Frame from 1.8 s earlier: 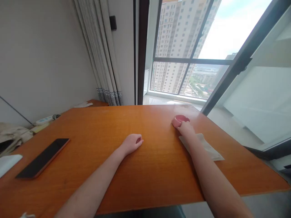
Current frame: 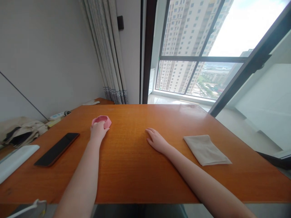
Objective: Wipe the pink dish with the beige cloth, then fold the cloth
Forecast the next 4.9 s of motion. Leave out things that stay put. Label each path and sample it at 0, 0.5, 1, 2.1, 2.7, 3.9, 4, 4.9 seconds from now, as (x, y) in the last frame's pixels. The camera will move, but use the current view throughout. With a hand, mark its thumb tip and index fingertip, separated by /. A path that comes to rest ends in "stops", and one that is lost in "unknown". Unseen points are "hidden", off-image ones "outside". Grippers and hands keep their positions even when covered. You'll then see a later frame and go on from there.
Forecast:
pink faceted dish: (102, 122) (101, 123) (101, 123) (101, 123) (101, 123) (148, 126) (148, 127) (147, 130)
beige cloth: (206, 150) (202, 149) (120, 153) (90, 151) stops
left hand: (109, 128)/(105, 124) (128, 122)/(128, 117) (132, 155)/(132, 143) (151, 136)/(154, 133) (151, 136)/(155, 133) (154, 134)/(151, 135) (155, 136)/(152, 136) (83, 144)/(80, 144)
right hand: (148, 139)/(145, 130) (201, 142)/(198, 140) (144, 136)/(142, 135) (152, 133)/(146, 130) (152, 133)/(147, 130) (154, 125)/(155, 118) (153, 126)/(153, 119) (156, 123)/(153, 121)

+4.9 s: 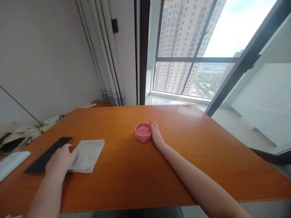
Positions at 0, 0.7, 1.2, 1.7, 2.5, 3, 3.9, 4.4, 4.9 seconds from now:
pink faceted dish: (143, 132) hidden hidden (139, 125) (143, 122) (140, 123) (137, 123) (139, 123) (140, 122)
beige cloth: (85, 156) (145, 135) (144, 133) (142, 133) (148, 135) (144, 134) (142, 135) (144, 134) (144, 133)
left hand: (77, 149)/(74, 149) (139, 120)/(138, 122) unknown
right hand: (152, 124)/(149, 122) (150, 125)/(148, 123) (141, 141)/(141, 139) (140, 136)/(138, 138) (142, 134)/(138, 131) (141, 134)/(138, 132) (142, 135)/(140, 135) (143, 135)/(143, 134) (144, 135)/(143, 134)

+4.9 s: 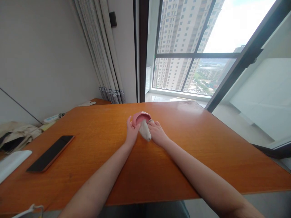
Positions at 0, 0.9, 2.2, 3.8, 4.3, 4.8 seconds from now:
beige cloth: (145, 130) (147, 132) (147, 133) (152, 124) (149, 125) (148, 123)
right hand: (145, 132)/(144, 131) (145, 133)/(143, 131) (145, 133)/(144, 131) (148, 127)/(149, 118) (144, 129)/(147, 121) (146, 128)/(145, 120)

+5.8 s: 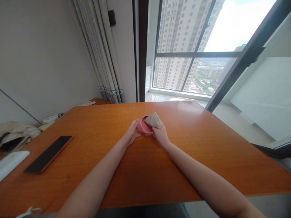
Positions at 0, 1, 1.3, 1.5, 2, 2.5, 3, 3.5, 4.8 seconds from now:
beige cloth: (153, 121) (148, 124) (149, 124) (147, 126) (159, 116) (157, 123) (154, 123) (156, 122) (155, 117)
left hand: (141, 122)/(141, 119) (139, 121)/(138, 119) (141, 123)/(140, 124) (139, 121)/(138, 122) (135, 121)/(136, 120) (139, 121)/(135, 117) (136, 120)/(134, 117) (140, 122)/(137, 117) (141, 122)/(140, 120)
right hand: (151, 127)/(149, 120) (145, 129)/(148, 119) (146, 129)/(145, 123) (145, 130)/(145, 121) (155, 121)/(154, 118) (151, 124)/(151, 117) (148, 125)/(149, 119) (151, 123)/(150, 118) (153, 118)/(149, 116)

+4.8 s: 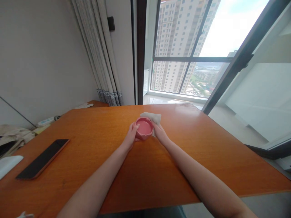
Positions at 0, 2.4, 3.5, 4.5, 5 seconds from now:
pink faceted dish: (144, 129) (137, 127) (170, 118) (183, 123) (183, 123)
beige cloth: (153, 119) (143, 139) (141, 150) (137, 142) (128, 140)
right hand: (151, 121)/(147, 119) (146, 127)/(143, 127) (176, 117)/(173, 114) (194, 118)/(194, 113) (139, 151)/(133, 145)

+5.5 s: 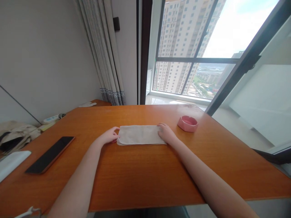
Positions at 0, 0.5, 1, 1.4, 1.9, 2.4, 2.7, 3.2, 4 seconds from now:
beige cloth: (141, 135) (141, 135) (138, 135) (139, 135) (137, 135) (138, 131) (138, 134) (159, 143) (210, 149)
left hand: (122, 136)/(121, 131) (121, 131)/(120, 125) (124, 135)/(118, 136) (125, 139)/(120, 137) (121, 137)/(116, 126) (141, 136)/(144, 131) (147, 139)/(147, 135) (146, 140)/(146, 132) (146, 142)/(146, 136)
right hand: (160, 131)/(157, 127) (159, 130)/(159, 126) (149, 135)/(149, 128) (148, 136)/(150, 129) (149, 136)/(149, 130) (147, 138)/(146, 132) (152, 135)/(149, 127) (144, 137)/(143, 131) (191, 140)/(185, 137)

